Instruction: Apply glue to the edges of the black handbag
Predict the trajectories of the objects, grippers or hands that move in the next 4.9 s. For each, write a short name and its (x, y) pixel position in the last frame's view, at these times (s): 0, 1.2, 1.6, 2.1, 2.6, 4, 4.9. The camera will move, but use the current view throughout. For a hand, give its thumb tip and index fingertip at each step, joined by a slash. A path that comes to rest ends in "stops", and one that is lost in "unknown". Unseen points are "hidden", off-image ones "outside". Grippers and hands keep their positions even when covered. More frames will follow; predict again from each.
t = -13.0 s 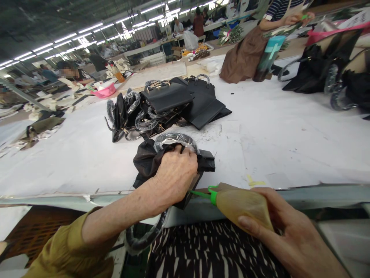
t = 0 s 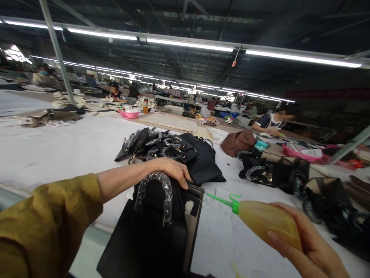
glue squeeze bottle with green nozzle: (266, 221) (248, 211) (244, 211) (247, 221) (249, 221) (256, 219) (250, 225)
black handbag with wrapped handles: (153, 232) (153, 233) (152, 232) (153, 232) (156, 232) (158, 229) (173, 205)
left hand: (187, 191)/(187, 193) (185, 194)/(183, 196) (184, 193)/(183, 196) (185, 194)/(184, 196) (187, 193)/(185, 195) (189, 188)/(187, 189) (194, 175)/(191, 176)
right hand: (271, 231)/(272, 208) (248, 211)/(251, 204) (246, 214)/(249, 204) (246, 226)/(250, 214) (247, 223)/(251, 215) (252, 220)/(255, 212) (246, 226)/(249, 219)

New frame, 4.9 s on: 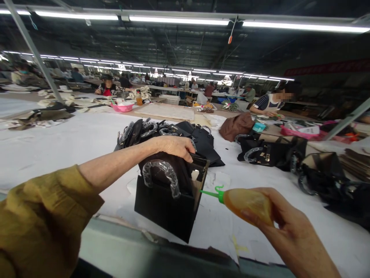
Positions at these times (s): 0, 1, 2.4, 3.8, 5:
glue squeeze bottle with green nozzle: (247, 205) (230, 217) (219, 221) (222, 230) (226, 273)
black handbag with wrapped handles: (171, 193) (171, 186) (164, 218) (164, 223) (163, 224)
left hand: (190, 163)/(187, 164) (188, 163)/(188, 165) (168, 208)/(172, 206) (167, 217)/(169, 216) (169, 212)/(175, 204)
right hand: (243, 207)/(246, 200) (226, 217)/(228, 213) (215, 222)/(220, 222) (219, 228)/(227, 231) (224, 272)/(228, 272)

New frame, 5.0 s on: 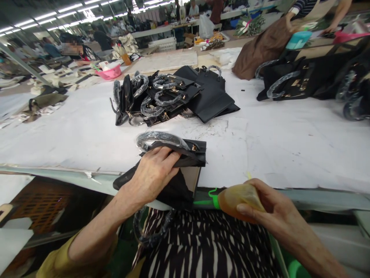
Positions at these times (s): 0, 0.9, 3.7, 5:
glue squeeze bottle with green nozzle: (239, 202) (245, 216) outside (222, 80)
black handbag with wrapped handles: (171, 174) (171, 172) (207, 134) (173, 150)
left hand: (175, 163)/(181, 155) (176, 161)/(182, 152) (215, 171)/(207, 178) (139, 160)/(139, 169)
right hand: (237, 202)/(242, 201) (247, 212)/(242, 211) outside (233, 64)/(219, 69)

